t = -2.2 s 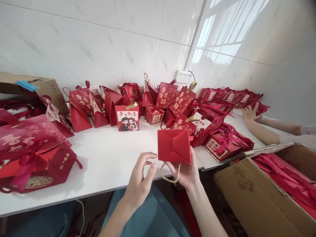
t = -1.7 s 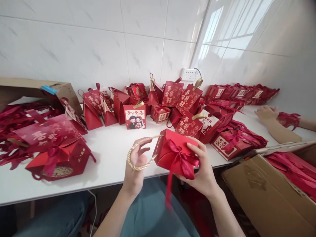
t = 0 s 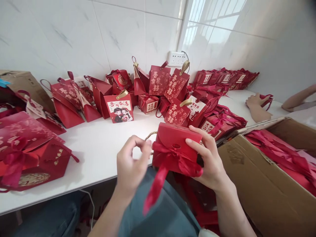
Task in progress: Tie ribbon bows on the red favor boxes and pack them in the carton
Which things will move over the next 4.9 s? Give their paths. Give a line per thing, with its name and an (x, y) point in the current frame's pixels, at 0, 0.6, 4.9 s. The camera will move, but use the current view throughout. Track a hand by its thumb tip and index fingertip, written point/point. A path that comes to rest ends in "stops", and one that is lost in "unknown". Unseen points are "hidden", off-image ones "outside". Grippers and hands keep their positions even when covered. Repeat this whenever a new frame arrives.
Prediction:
red favor box with bow and gold rope handle: (177, 149) (286, 160) (266, 140)
left hand: (150, 143)/(148, 152) (153, 155)/(169, 144) (164, 163)/(169, 145)
right hand: (180, 160)/(187, 140) (311, 167)/(301, 151) unknown

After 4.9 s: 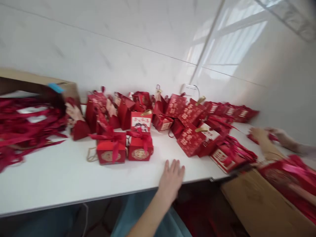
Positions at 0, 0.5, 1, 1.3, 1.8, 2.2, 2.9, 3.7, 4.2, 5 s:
red favor box with bow and gold rope handle: (112, 149) (112, 149) (112, 149) (112, 149) (109, 151) (100, 163) (154, 154) (154, 154) (171, 134) (172, 134)
red favor box with ribbon and red cord handle: (140, 146) (140, 146) (140, 146) (140, 146) (140, 147) (145, 155) (183, 151) (111, 182) (129, 166) (154, 163)
left hand: (177, 186)/(183, 167) (182, 192)/(184, 174) (111, 184)/(115, 177) (120, 159)/(91, 150) (120, 156)/(89, 147) (107, 183)/(56, 167) (148, 171)/(133, 154) (99, 187)/(71, 168) (130, 174)/(109, 157) (112, 162)/(108, 174)

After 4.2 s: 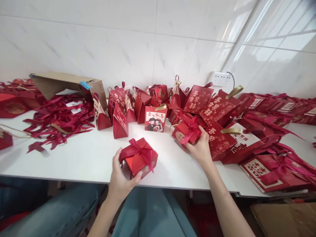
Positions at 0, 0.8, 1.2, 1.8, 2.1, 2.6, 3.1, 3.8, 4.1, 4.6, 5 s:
red favor box with ribbon and red cord handle: (140, 159) (162, 161) (162, 161) (161, 167) (162, 167) (156, 166) (156, 167) (157, 167) (157, 166) stops
left hand: (138, 168)/(121, 148) (123, 154)/(119, 164) (98, 147)/(94, 158) (96, 147)/(96, 149) (166, 169)/(157, 165) (151, 157)/(153, 156) (150, 153)/(152, 158) (150, 153)/(152, 156) (151, 150)/(152, 153) (138, 138)/(137, 142) (104, 138)/(104, 142)
right hand: (181, 141)/(197, 127) (201, 146)/(204, 157) (224, 147)/(228, 159) (227, 157)/(223, 162) (167, 157)/(162, 160) (159, 155)/(158, 158) (159, 156)/(159, 160) (161, 152)/(161, 155) (161, 156)/(162, 157) (161, 155)/(165, 158) (158, 150)/(164, 157)

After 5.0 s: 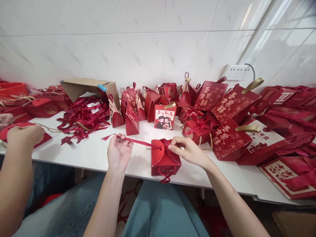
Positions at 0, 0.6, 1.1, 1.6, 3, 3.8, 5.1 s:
red favor box with ribbon and red cord handle: (165, 158) (163, 157) (164, 158) (165, 157) (162, 157) (160, 152) (159, 154)
left hand: (119, 133)/(119, 136) (117, 132)/(120, 135) (116, 137)/(121, 138) (114, 178)/(122, 176) (121, 138)/(120, 142) (153, 103)/(157, 102) (175, 95)/(171, 101)
right hand: (167, 144)/(173, 152) (177, 138)/(180, 140) (224, 147)/(226, 150) (221, 152)/(224, 165) (224, 112)/(223, 119) (174, 103)/(171, 101) (168, 95)/(175, 102)

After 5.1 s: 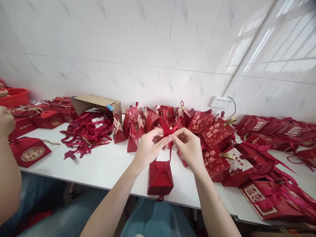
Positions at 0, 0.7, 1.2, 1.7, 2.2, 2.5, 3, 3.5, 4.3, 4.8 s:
left hand: (174, 138)/(171, 138) (169, 140)/(166, 143) (167, 157)/(172, 161) (151, 152)/(152, 152) (132, 159)/(128, 162) (130, 164)/(125, 166) (124, 171)/(116, 164) (155, 173)/(146, 181) (150, 171)/(140, 176) (151, 170)/(142, 177)
right hand: (169, 135)/(173, 139) (176, 152)/(172, 150) (169, 157)/(165, 150) (177, 143)/(181, 138) (202, 162)/(205, 168) (202, 168)/(206, 173) (199, 175)/(208, 175) (172, 171)/(179, 180) (174, 171)/(180, 178) (173, 170)/(178, 177)

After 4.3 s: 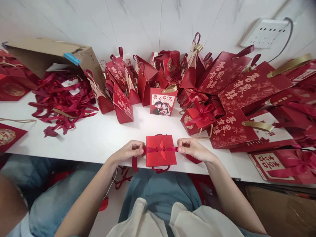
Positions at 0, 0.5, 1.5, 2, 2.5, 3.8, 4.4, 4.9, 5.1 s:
red favor box with ribbon and red cord handle: (161, 151) (162, 153) (161, 142) (157, 133) (160, 157) (161, 160) (161, 159) stops
left hand: (146, 150)/(135, 153) (147, 150)/(137, 154) (147, 134)/(141, 141) (145, 133)/(146, 138) (141, 154)/(142, 153) (155, 161)/(156, 154) (161, 144)/(160, 150) (159, 142)/(160, 149) (160, 145)/(161, 148)
right hand: (176, 149)/(184, 153) (175, 148)/(181, 152) (165, 133)/(168, 138) unknown

